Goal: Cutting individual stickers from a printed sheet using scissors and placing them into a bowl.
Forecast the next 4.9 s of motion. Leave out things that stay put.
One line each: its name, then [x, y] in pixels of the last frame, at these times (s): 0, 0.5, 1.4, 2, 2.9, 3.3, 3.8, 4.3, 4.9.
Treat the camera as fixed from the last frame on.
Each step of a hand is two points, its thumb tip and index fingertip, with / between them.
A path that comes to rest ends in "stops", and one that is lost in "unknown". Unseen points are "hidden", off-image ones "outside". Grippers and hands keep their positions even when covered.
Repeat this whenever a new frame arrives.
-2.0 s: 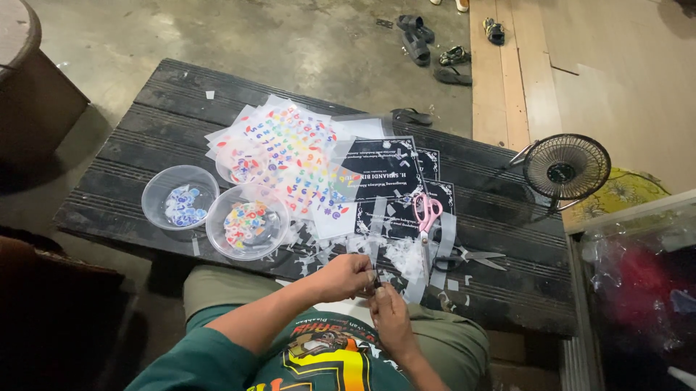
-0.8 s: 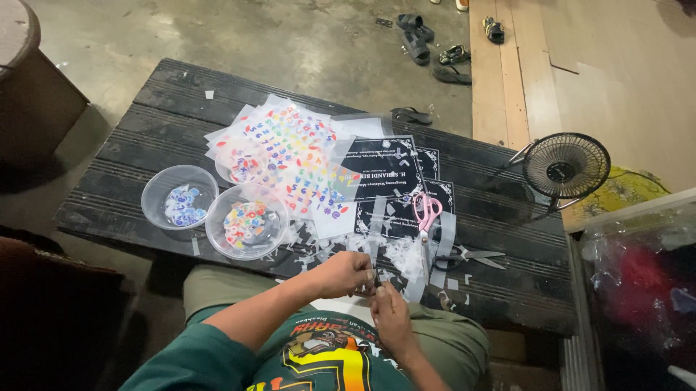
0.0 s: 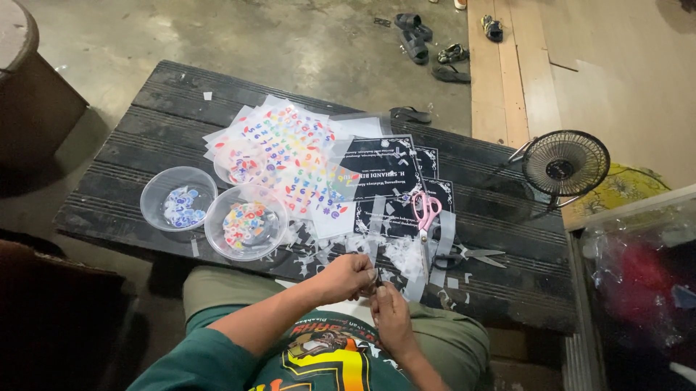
small dark-handled scissors: [378, 282] [377, 282] [377, 280] [379, 281] [380, 282] [378, 280] [384, 279] [390, 278] [394, 269]
small red cut-out sticker: [375, 275] [373, 273] [372, 271] [375, 272] [376, 273] [374, 270] [371, 260] [366, 259] [370, 277]
left hand: [375, 272]/[367, 282] [369, 273]/[365, 279] [373, 267]/[368, 277] [375, 269]/[368, 279] [376, 270]/[368, 279] [372, 269]/[363, 274] [370, 258]/[362, 263] [365, 262]/[362, 264] [367, 281]/[363, 281]
right hand: [379, 287]/[373, 303] [377, 289]/[374, 306] [377, 287]/[372, 302] [379, 286]/[374, 302] [381, 287]/[377, 304] [381, 285]/[375, 302] [390, 278]/[376, 286] [395, 276]/[381, 276] [376, 270]/[381, 261]

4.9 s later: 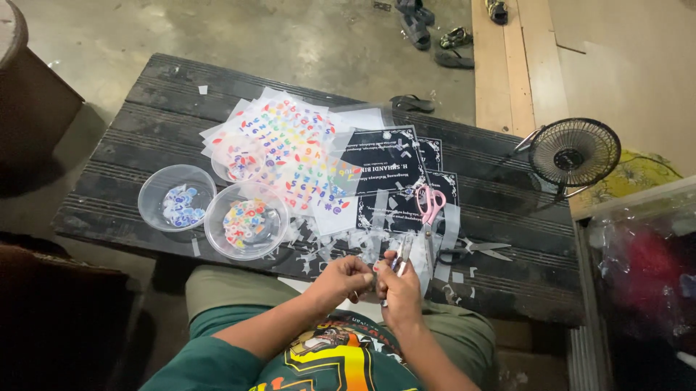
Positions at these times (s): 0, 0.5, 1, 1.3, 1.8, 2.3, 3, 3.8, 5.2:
small dark-handled scissors: [398, 265] [391, 270] [425, 286] [419, 287] [414, 290] [408, 285] [403, 283] [405, 283] [404, 289]
partial sheet of letter and number stickers: [326, 180] [326, 180] [326, 180] [326, 180] [333, 188] [351, 221] [347, 217] [364, 213] [352, 234]
left hand: [371, 278]/[367, 278] [366, 275]/[360, 285] [246, 232]/[246, 223] [303, 231]/[303, 207] [352, 249]/[345, 217] [347, 283]/[340, 264] [338, 258]/[334, 240] [335, 237]/[350, 219] [332, 261]/[334, 250]
right hand: [380, 266]/[385, 257] [372, 272]/[377, 267] [414, 283]/[414, 283] [409, 286]/[408, 282] [404, 292]/[404, 288] [399, 288]/[399, 284] [395, 282]/[390, 283] [395, 283]/[394, 287] [414, 279]/[390, 278]

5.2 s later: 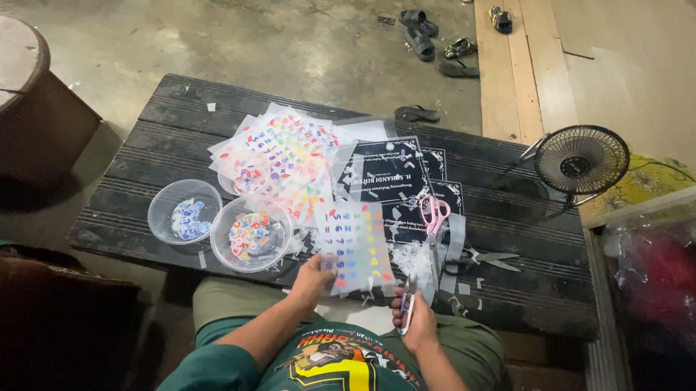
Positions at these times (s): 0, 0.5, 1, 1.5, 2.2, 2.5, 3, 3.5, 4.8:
small dark-handled scissors: [409, 301] [401, 304] stops
partial sheet of letter and number stickers: [355, 245] [351, 233] [353, 217] [353, 220] [363, 225] [357, 227] [359, 236] [367, 245] [362, 242]
left hand: [335, 273]/[338, 262] [332, 265]/[339, 254] [327, 249]/[329, 239] [339, 252]/[338, 244] [342, 274]/[347, 249] [337, 266]/[340, 252] [340, 269]/[343, 258] [344, 279]/[349, 263] [342, 278]/[347, 266]
right hand: [419, 291]/[395, 290] [409, 291]/[390, 290] [400, 293]/[384, 291] [398, 295]/[383, 293] [399, 294]/[384, 295] [402, 294]/[385, 295] [393, 299]/[382, 301] [395, 298]/[384, 305] [403, 296]/[383, 296]

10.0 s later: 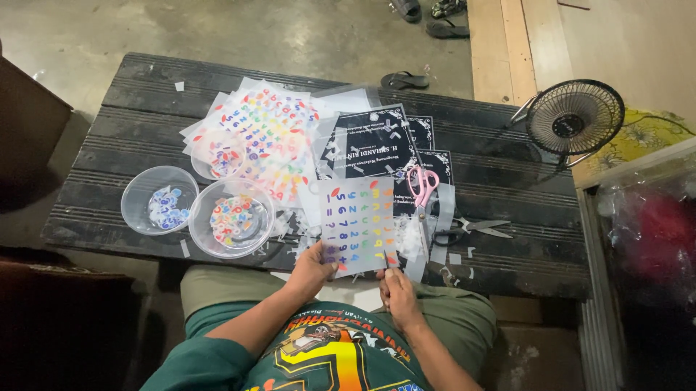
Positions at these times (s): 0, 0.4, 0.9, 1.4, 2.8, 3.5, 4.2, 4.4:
small dark-handled scissors: [388, 272] [388, 271] [389, 272] [391, 271] [392, 269] [394, 266] [376, 279] [379, 277]
partial sheet of letter and number stickers: [356, 227] [356, 227] [356, 227] [358, 227] [359, 226] [357, 225] [349, 239] [352, 237]
right hand: [389, 271]/[377, 278] [388, 270]/[377, 277] [389, 270]/[377, 277] [390, 269]/[379, 277] [392, 269]/[380, 275] [392, 268]/[381, 274] [379, 279]/[365, 286] [383, 278]/[367, 283]

